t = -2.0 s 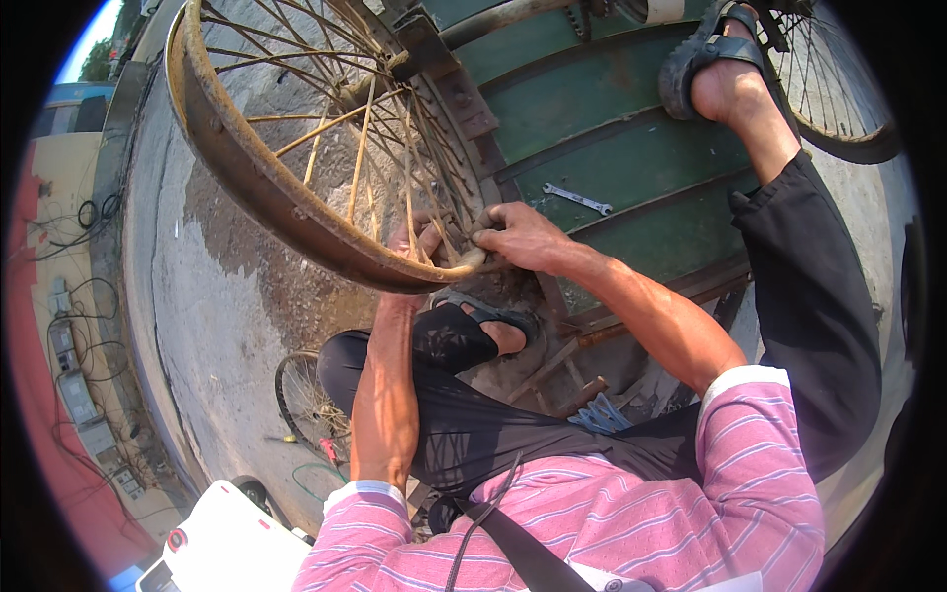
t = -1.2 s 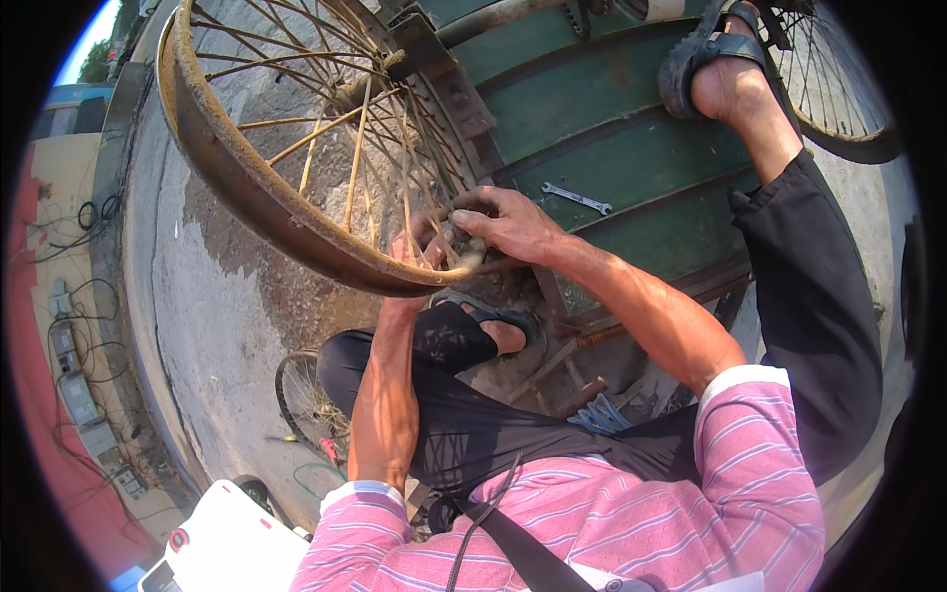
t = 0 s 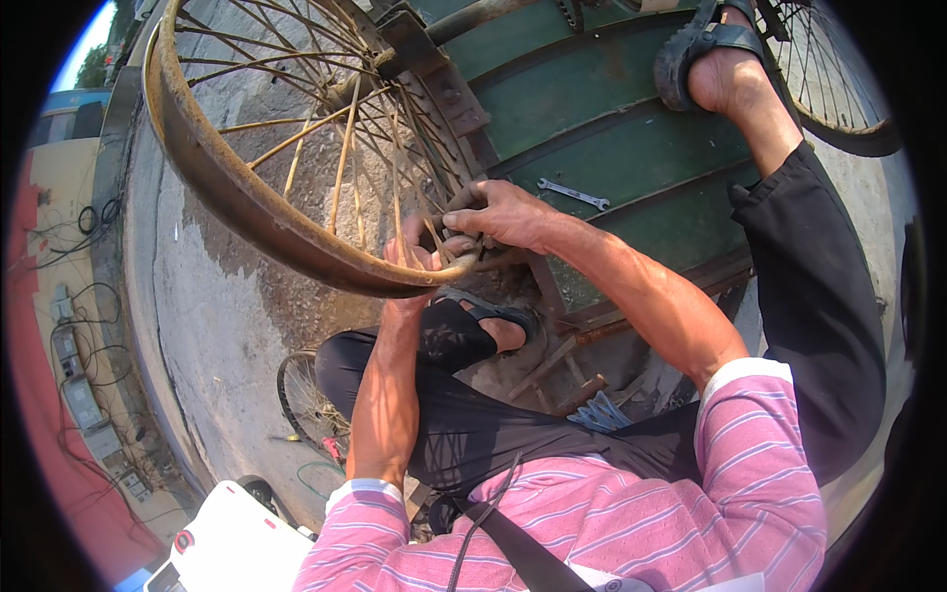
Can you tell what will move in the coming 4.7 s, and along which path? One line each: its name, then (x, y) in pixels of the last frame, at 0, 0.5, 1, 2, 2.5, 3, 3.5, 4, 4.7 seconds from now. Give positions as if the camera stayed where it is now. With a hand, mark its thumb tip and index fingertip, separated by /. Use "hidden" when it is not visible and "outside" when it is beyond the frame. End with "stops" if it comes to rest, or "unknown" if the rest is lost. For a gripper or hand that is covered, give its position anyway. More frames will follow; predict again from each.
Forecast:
rusty spoked wheel without tire: (326, 114) (326, 114) (338, 117) (376, 107) (377, 106) (378, 104) (380, 99) (347, 108) (335, 109)
left hand: (468, 243)/(441, 225) (475, 245)/(454, 228) (471, 242)/(467, 227) (475, 242)/(475, 219) (462, 231)/(464, 221) (458, 228)/(466, 222) (461, 220)/(470, 207) (434, 227)/(454, 215) (410, 225)/(446, 215)
right hand: (448, 220)/(453, 214) (447, 221)/(453, 212) (442, 222)/(458, 212) (442, 225)/(477, 215) (452, 217)/(486, 197) (472, 209)/(500, 220) (459, 222)/(485, 220) (453, 230)/(458, 220) (439, 238)/(453, 228)

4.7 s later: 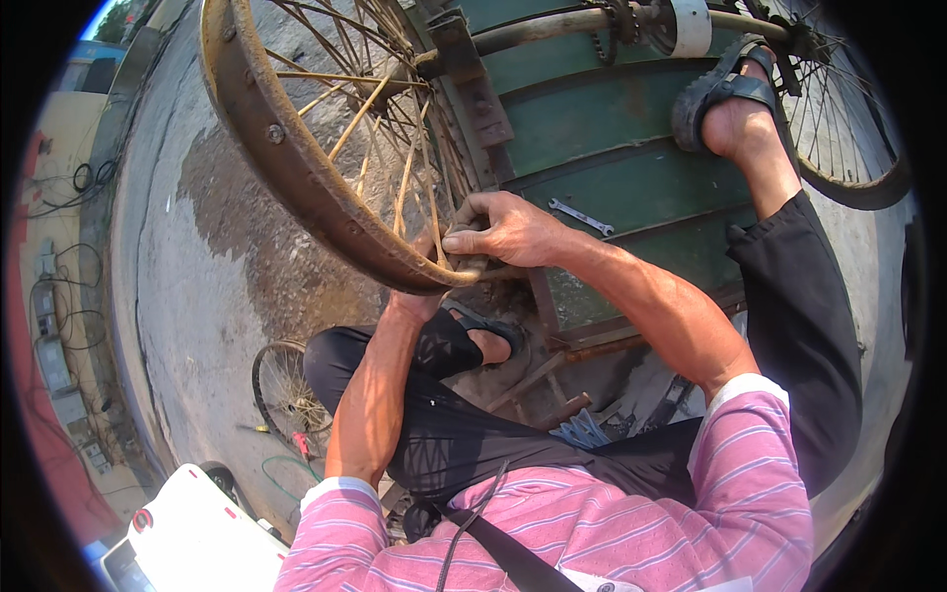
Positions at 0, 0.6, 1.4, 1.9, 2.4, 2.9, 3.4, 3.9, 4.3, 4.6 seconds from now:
left hand: (416, 229)/(451, 224) (457, 243)/(462, 237) (449, 247)/(439, 235) (445, 244)/(441, 228) (440, 251)/(424, 235) (440, 237)/(433, 222) (440, 241)/(433, 225) (437, 248)/(434, 223) stops
right hand: (448, 245)/(460, 237) (466, 234)/(486, 242) (463, 247)/(473, 248) (463, 253)/(467, 248) (466, 252)/(465, 243) (476, 238)/(475, 240) stops

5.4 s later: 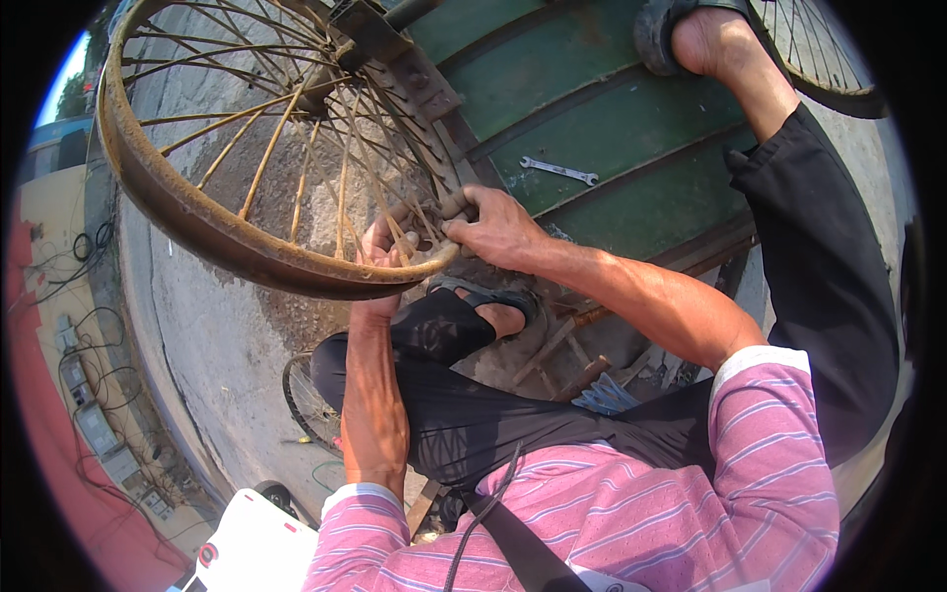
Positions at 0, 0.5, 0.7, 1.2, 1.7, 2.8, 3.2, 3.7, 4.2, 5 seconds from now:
rusty spoked wheel without tire: (290, 112) (288, 115) (287, 115) (286, 114) (289, 106) (310, 105) (299, 100) stops
left hand: (415, 232)/(411, 201) (420, 230)/(416, 208) (420, 228)/(418, 207) (416, 222)/(419, 208) (375, 201)/(402, 182) (353, 168)/(390, 167) (391, 204)/(398, 203) (420, 219)/(429, 217) (420, 223)/(422, 212) (413, 223)/(420, 209)
right hand: (453, 227)/(455, 215) (452, 226)/(452, 213) (439, 213)/(441, 203) (421, 208)/(441, 211) (429, 203)/(446, 205) (432, 201)/(435, 205) (439, 218)/(447, 219) (442, 224)/(453, 215) (442, 228)/(444, 221) (446, 217)/(449, 208)

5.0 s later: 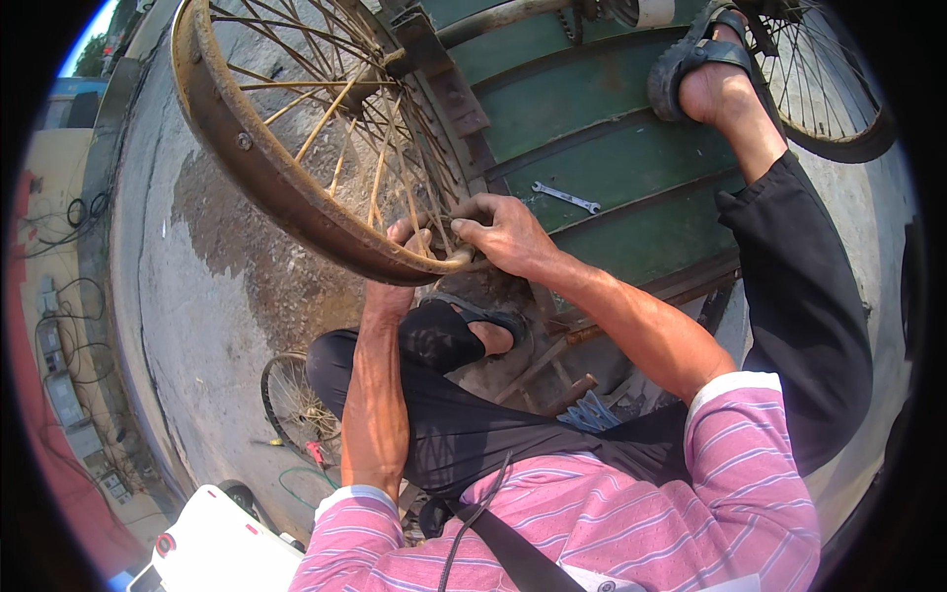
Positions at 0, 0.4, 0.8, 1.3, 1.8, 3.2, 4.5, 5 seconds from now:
left hand: (424, 230)/(431, 219) (435, 227)/(436, 215) (431, 236)/(431, 217) (439, 238)/(437, 220) (439, 254)/(428, 246) (441, 222)/(443, 204) (444, 220)/(445, 204) (457, 230)/(448, 201)

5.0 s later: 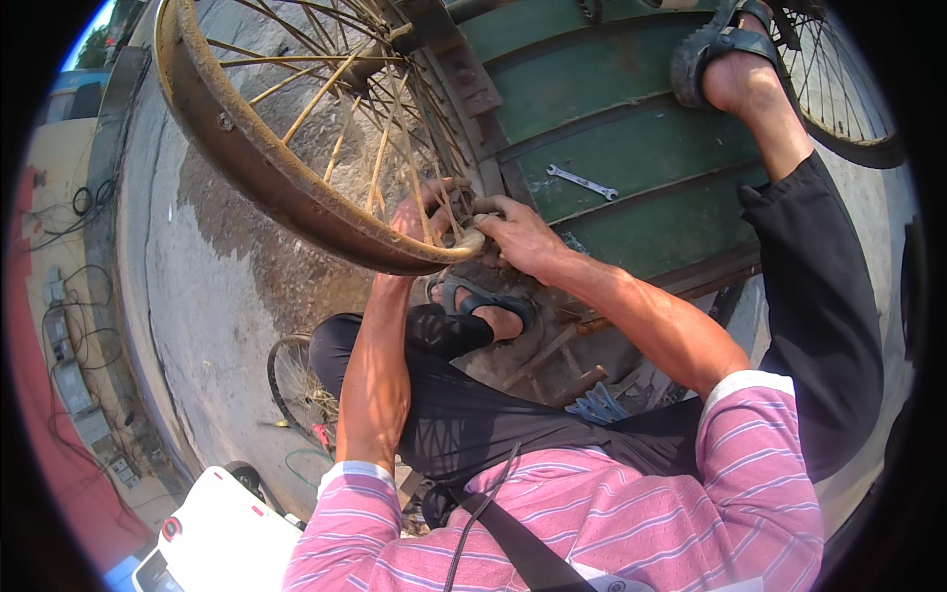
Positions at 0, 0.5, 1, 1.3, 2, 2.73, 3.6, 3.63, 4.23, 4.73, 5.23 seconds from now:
rusty spoked wheel without tire: (327, 86) (328, 85) (325, 83) (326, 84) (326, 86) (373, 71) (385, 53) (391, 53) (396, 58) (379, 71) (372, 75)
left hand: (464, 215)/(455, 184) (458, 223)/(451, 186) (450, 224)/(440, 191) (446, 214)/(443, 192) (449, 221)/(444, 199) (401, 168)/(430, 148) (397, 148)/(430, 150) (397, 148)/(429, 149) (421, 140)/(442, 139) (445, 150)/(464, 148) (451, 161)/(474, 159)
right hand: (477, 220)/(471, 210) (478, 196)/(472, 181) (467, 198)/(466, 193) (472, 204)/(475, 192) (470, 199)/(459, 190) (457, 210)/(467, 199) (482, 186)/(495, 199) (482, 185)/(496, 200) (486, 185)/(497, 192) (479, 191)/(504, 212) (471, 201)/(492, 221)

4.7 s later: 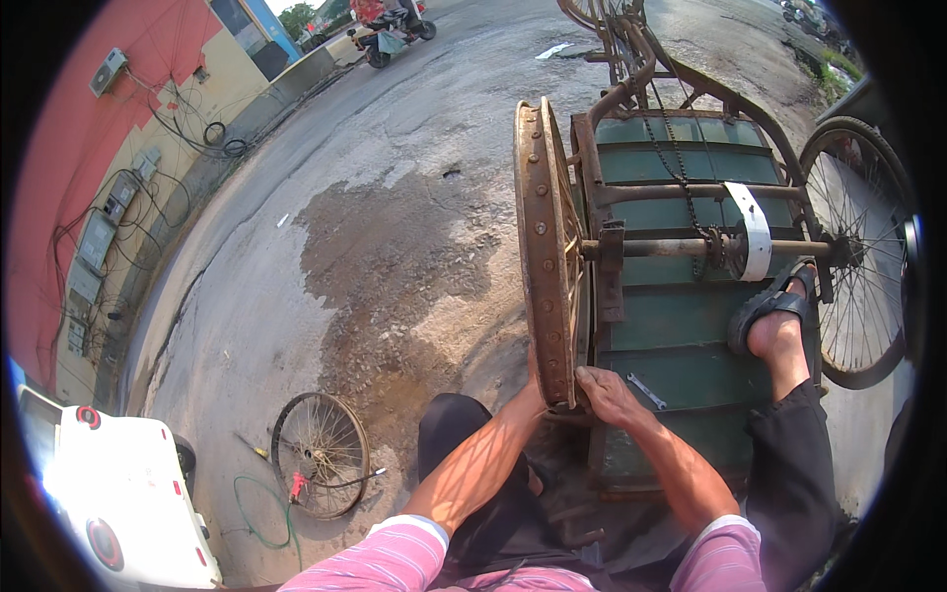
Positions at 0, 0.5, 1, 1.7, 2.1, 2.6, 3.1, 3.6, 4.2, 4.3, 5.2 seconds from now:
rusty spoked wheel without tire: (550, 252) (547, 252) (544, 251) (544, 253) (548, 254) (551, 252) (543, 252) (537, 252) stops
left hand: (560, 330)/(572, 336) (561, 340)/(575, 346) (549, 342)/(566, 345) (548, 345)/(563, 342) (557, 351)/(564, 343) (559, 354)/(565, 345) (550, 356)/(554, 344) (545, 359)/(555, 346) (549, 364)/(551, 346) (557, 363)/(559, 347) (553, 363)/(553, 372)
right hand: (579, 368)/(584, 391) (573, 372)/(575, 392) (571, 369)/(563, 373) (560, 374)/(572, 385) (571, 379)/(575, 386) (568, 380)/(565, 371) (554, 372)/(578, 382) (571, 367)/(571, 390) (566, 368)/(562, 392) (569, 368)/(565, 393) (568, 366)/(562, 385)

